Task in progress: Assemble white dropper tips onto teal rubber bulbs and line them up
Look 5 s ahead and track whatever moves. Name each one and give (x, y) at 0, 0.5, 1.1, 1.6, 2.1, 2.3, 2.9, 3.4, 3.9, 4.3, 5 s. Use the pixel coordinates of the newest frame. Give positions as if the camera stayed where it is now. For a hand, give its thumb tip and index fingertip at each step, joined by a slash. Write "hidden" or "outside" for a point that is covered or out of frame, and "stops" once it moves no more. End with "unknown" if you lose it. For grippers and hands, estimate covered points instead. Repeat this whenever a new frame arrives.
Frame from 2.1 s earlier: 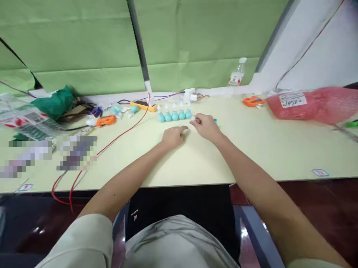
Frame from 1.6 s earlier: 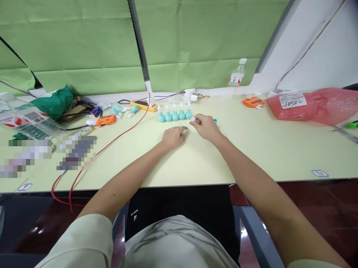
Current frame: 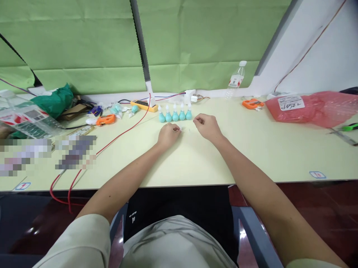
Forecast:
teal rubber bulb: (189, 116) (189, 116) (189, 116) (189, 116) (199, 103) (192, 133) (190, 134) (192, 135) (195, 128) (189, 132) (202, 116)
white dropper tip: (189, 106) (189, 106) (189, 106) (189, 106) (197, 90) (179, 124) (179, 133) (178, 130) (181, 140) stops
translucent plastic collar: (189, 110) (189, 110) (189, 110) (193, 102) (198, 94) (184, 125) (183, 133) (186, 125) (189, 121) (182, 128) (174, 124)
left hand: (180, 131)/(180, 131) (179, 130)/(181, 131) (161, 124)/(164, 122) (161, 123)/(164, 121) (168, 122)/(168, 122) (176, 121)/(176, 126) (182, 121)/(176, 138) (181, 124)/(179, 128) (180, 145)/(183, 142) (185, 128)/(182, 129) (173, 120)/(171, 122)
right hand: (195, 121)/(194, 124) (196, 121)/(195, 124) (204, 116)/(202, 118) (191, 110)/(191, 101) (194, 104)/(195, 104) (187, 127)/(186, 126) (179, 138)/(183, 139) (183, 130)/(186, 130) (189, 126)/(188, 124) (183, 139)/(180, 127) (198, 120)/(196, 110)

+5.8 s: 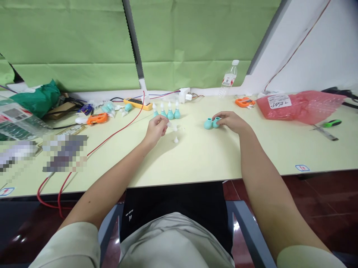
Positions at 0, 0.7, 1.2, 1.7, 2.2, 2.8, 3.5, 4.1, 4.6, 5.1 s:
translucent plastic collar: (168, 124) (169, 125) (177, 125) (177, 123) (179, 128) stops
left hand: (169, 121)/(167, 123) (170, 122)/(169, 123) (174, 120)/(175, 124) (175, 124)/(175, 120) (179, 130)/(177, 131) (178, 128)/(179, 130) (177, 132)/(179, 133) (180, 131)/(175, 128) stops
right hand: (215, 124)/(214, 120) (215, 124)/(212, 121) (179, 129)/(178, 121) (179, 127)/(178, 124) (180, 128)/(176, 128) (182, 123)/(178, 124) (181, 126)/(177, 127) (183, 124)/(177, 125) (182, 125)/(176, 126) (180, 126)/(175, 129)

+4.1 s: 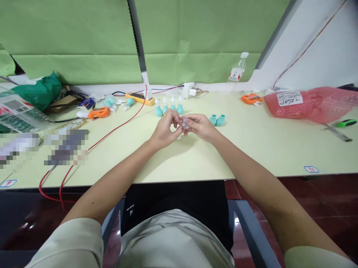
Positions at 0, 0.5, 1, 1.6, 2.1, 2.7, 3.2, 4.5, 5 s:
translucent plastic collar: (185, 124) (185, 124) (184, 124) (186, 123) (187, 123) (191, 125) (196, 123) stops
left hand: (183, 127)/(178, 124) (184, 127)/(177, 126) (184, 128)/(177, 126) (184, 129)/(181, 123) (183, 124)/(182, 122) (182, 126)/(180, 121) (184, 127)/(178, 119) (170, 118)/(171, 114) (169, 118)/(168, 114)
right hand: (186, 120)/(180, 121) (186, 121)/(179, 122) (183, 122)/(177, 125) (185, 120)/(180, 118) (186, 120)/(182, 120) (188, 122)/(189, 126) (185, 127)/(185, 125) (193, 126)/(191, 126) (190, 126)/(189, 126)

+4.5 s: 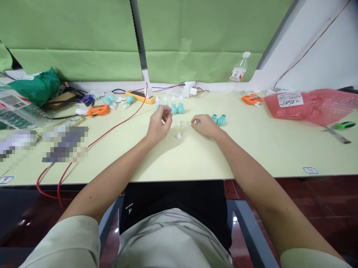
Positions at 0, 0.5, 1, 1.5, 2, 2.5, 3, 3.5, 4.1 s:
white dropper tip: (178, 136) (178, 136) (178, 136) (178, 136) (178, 136) (178, 136) (178, 134) (175, 119) (180, 121)
left hand: (171, 117)/(171, 112) (170, 117)/(169, 112) (169, 117)/(169, 112) (170, 116)/(169, 112) (170, 116)/(169, 112) (169, 116)/(169, 112) (178, 138)/(181, 134) (175, 120)/(174, 117) (181, 121)/(179, 121)
right hand: (193, 125)/(191, 125) (190, 125)/(189, 125) (191, 125)/(189, 125) (191, 125)/(190, 125) (192, 124)/(190, 125) (192, 124)/(190, 125) (194, 120)/(187, 116) (190, 122)/(194, 119) (185, 121)/(187, 122)

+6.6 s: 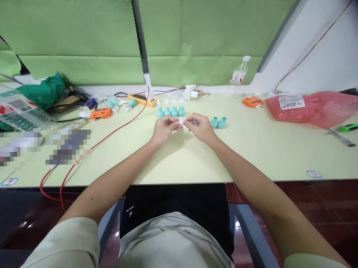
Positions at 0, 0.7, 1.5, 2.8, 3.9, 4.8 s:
white dropper tip: (181, 121) (179, 127) stops
translucent plastic collar: (195, 122) (199, 123) (195, 123) (195, 124) (198, 123) (188, 125)
left hand: (183, 121)/(178, 123) (174, 133)/(178, 134) (173, 133)/(177, 137) (173, 133)/(178, 136) (173, 127)/(176, 120) (182, 130)/(185, 119)
right hand: (185, 122)/(186, 124) (196, 126)/(197, 127) (192, 125)/(190, 127) (191, 127)/(191, 126) (196, 126)/(191, 124) (188, 135)/(182, 119)

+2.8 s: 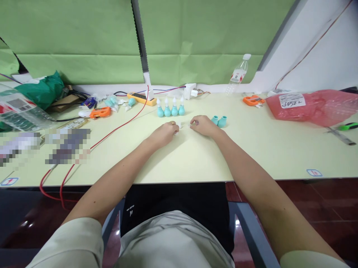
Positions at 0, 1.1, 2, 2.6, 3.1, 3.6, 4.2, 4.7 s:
translucent plastic collar: (195, 123) (198, 122) (188, 124) (167, 112) (166, 119) stops
left hand: (173, 132)/(178, 135) (173, 126)/(176, 119) (182, 129)/(185, 118) (170, 119)/(168, 110) (168, 124)/(168, 117) (164, 119)/(163, 126) (165, 123)/(170, 118) (165, 119)/(167, 118)
right hand: (191, 126)/(191, 125) (196, 125)/(191, 123) (188, 134)/(182, 118) (198, 120)/(195, 111) (197, 123)/(193, 118) (196, 126)/(191, 122) (194, 125)/(196, 125) (193, 127)/(196, 127)

